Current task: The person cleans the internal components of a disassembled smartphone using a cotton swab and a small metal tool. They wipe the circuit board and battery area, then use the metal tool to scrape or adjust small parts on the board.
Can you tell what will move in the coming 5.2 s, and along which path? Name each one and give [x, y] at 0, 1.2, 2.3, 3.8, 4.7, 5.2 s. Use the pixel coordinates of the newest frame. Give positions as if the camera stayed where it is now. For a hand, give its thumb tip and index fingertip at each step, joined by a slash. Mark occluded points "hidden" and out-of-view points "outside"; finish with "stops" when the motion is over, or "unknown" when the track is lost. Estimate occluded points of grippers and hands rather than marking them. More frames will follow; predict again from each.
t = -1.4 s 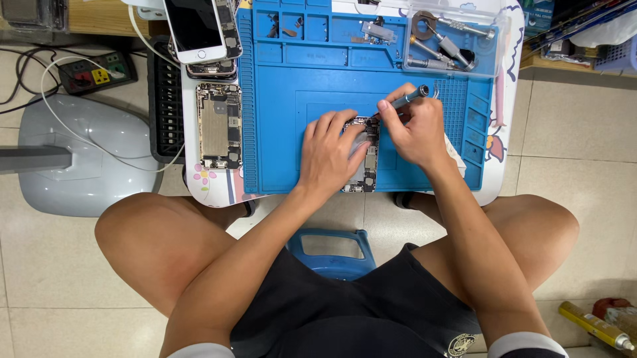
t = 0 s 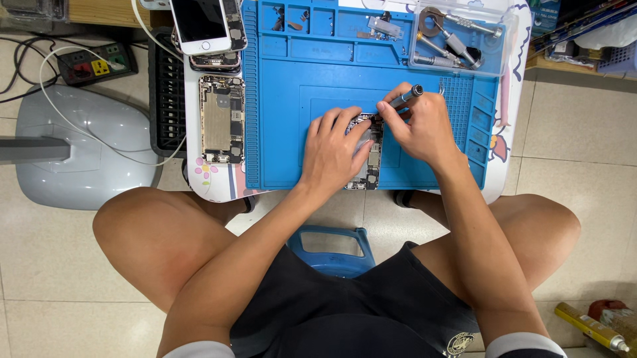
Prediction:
right hand: [380, 103]/[385, 107] [380, 106]/[380, 93] [378, 87]/[381, 80] [382, 84]/[387, 91] [377, 84]/[395, 100] [374, 86]/[394, 106]

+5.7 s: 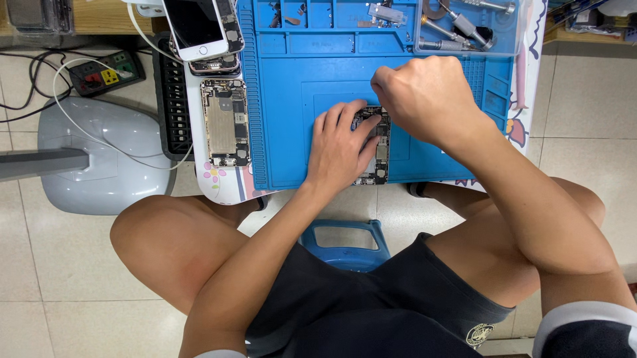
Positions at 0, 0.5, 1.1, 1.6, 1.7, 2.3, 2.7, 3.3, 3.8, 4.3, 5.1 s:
blue precision screwdriver: hidden hidden hidden hidden hidden hidden [434, 84] [444, 121] [425, 111] [424, 112] [480, 78]
left hand: [376, 136]/[377, 118] [376, 135]/[377, 117] [383, 139]/[377, 118] [384, 143]/[377, 121] stops
right hand: [381, 78]/[400, 93] [384, 79]/[400, 97] [381, 82]/[403, 101] [392, 83]/[399, 95] [392, 83]/[399, 94] [391, 74]/[412, 98] [424, 76]/[428, 80] [429, 117]/[429, 115] [413, 104]/[411, 109] [409, 104]/[408, 109] [471, 67]/[466, 73]

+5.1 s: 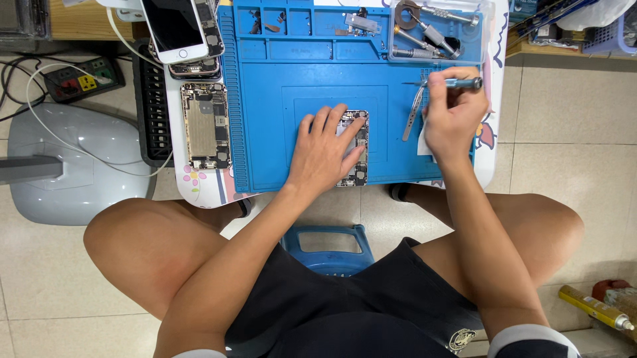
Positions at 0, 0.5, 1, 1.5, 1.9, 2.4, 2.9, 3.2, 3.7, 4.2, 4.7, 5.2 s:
blue precision screwdriver: [446, 84] [451, 25] [435, 35] [434, 42] stops
white and pink toothbrush: [488, 70] hidden hidden hidden [489, 67] [416, 138] [404, 135] [402, 133] [398, 132] [394, 134] [390, 135] [385, 135]
left hand: [363, 147]/[361, 122] [361, 145]/[359, 117] [362, 145]/[362, 112] [362, 144]/[361, 112] [363, 146]/[362, 113] [353, 199]/[357, 131] [349, 196]/[357, 131] [349, 196]/[357, 132] [351, 197]/[357, 132] [350, 195]/[352, 133] stops
right hand: [437, 73]/[433, 79] [455, 34]/[456, 22] [447, 44]/[442, 34] [462, 42]/[457, 37] [490, 72]/[497, 64] [416, 141]/[411, 137] [399, 133]/[397, 130] [397, 134]/[395, 130] [394, 132]/[392, 128] [390, 133]/[389, 128] [386, 137]/[385, 131] [381, 136]/[379, 130]

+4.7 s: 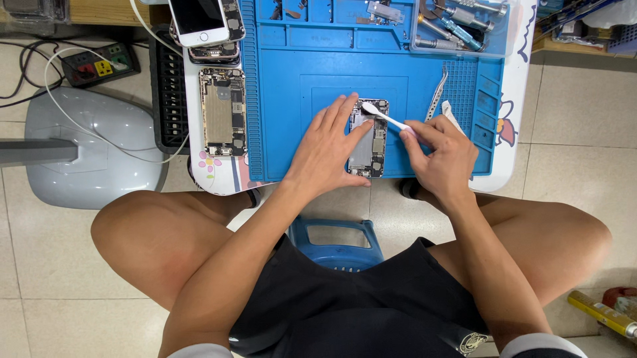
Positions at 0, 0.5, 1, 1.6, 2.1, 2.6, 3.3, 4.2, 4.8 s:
white and pink toothbrush: [409, 128] [404, 127] [401, 121] [398, 124] [399, 123] [402, 119] [411, 110] [406, 94] [410, 94]
opened smartphone chassis with silver battery bay: [367, 138] [367, 138] [366, 138] [367, 137] [367, 138] [366, 138] [368, 131] [366, 124] [366, 125]
left hand: [367, 188]/[369, 125] [368, 187]/[370, 125] [369, 186]/[369, 124] [368, 186]/[371, 124] [368, 186]/[371, 125] [368, 186]/[370, 125] [368, 175]/[369, 119] [368, 168]/[368, 110] [367, 168]/[368, 111]
right hand: [405, 129]/[404, 123] [400, 128]/[398, 122] [399, 121]/[398, 114] [395, 124]/[391, 117] [396, 121]/[393, 116] [400, 119]/[397, 114] [409, 111]/[403, 106] [402, 95]/[397, 92] [408, 95]/[402, 90]

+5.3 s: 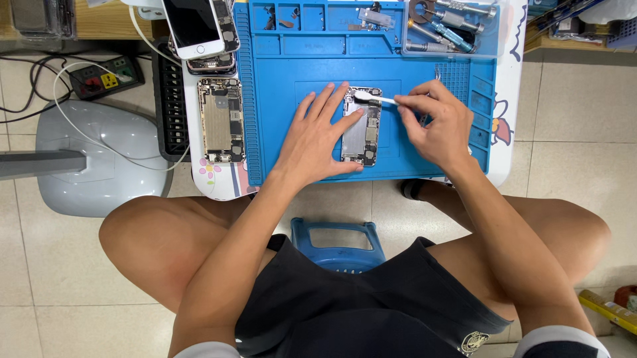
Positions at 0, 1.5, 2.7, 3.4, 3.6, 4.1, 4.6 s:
white and pink toothbrush: [403, 103] [422, 106] [417, 123] [416, 128] [418, 122] [418, 129] [416, 136]
right hand: [402, 104]/[397, 101] [421, 108]/[417, 103] [414, 123]/[411, 121] [413, 128]/[410, 127] [415, 123]/[413, 122] [414, 130]/[413, 129] [414, 137]/[411, 137]

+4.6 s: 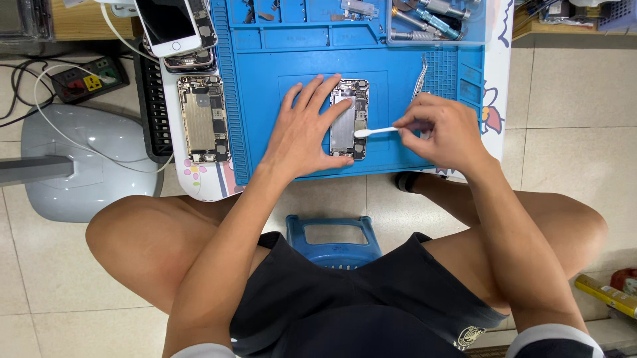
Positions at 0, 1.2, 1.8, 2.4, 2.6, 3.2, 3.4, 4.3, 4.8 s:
white and pink toothbrush: [404, 128] [389, 141] [380, 132] [384, 131] [381, 136] [383, 141] [382, 137] [387, 146] [407, 126]
left hand: [353, 163]/[351, 105] [348, 174]/[350, 105] [346, 175]/[354, 91] [350, 171]/[351, 90] [350, 173]/[352, 90] [338, 173]/[347, 95] stops
right hand: [402, 129]/[399, 129] [386, 141]/[382, 141] [378, 134]/[373, 133] [380, 131]/[374, 132] [377, 136]/[371, 137] [379, 139]/[372, 142] [380, 136]/[374, 138] [384, 146]/[379, 150] [406, 124]/[404, 128]

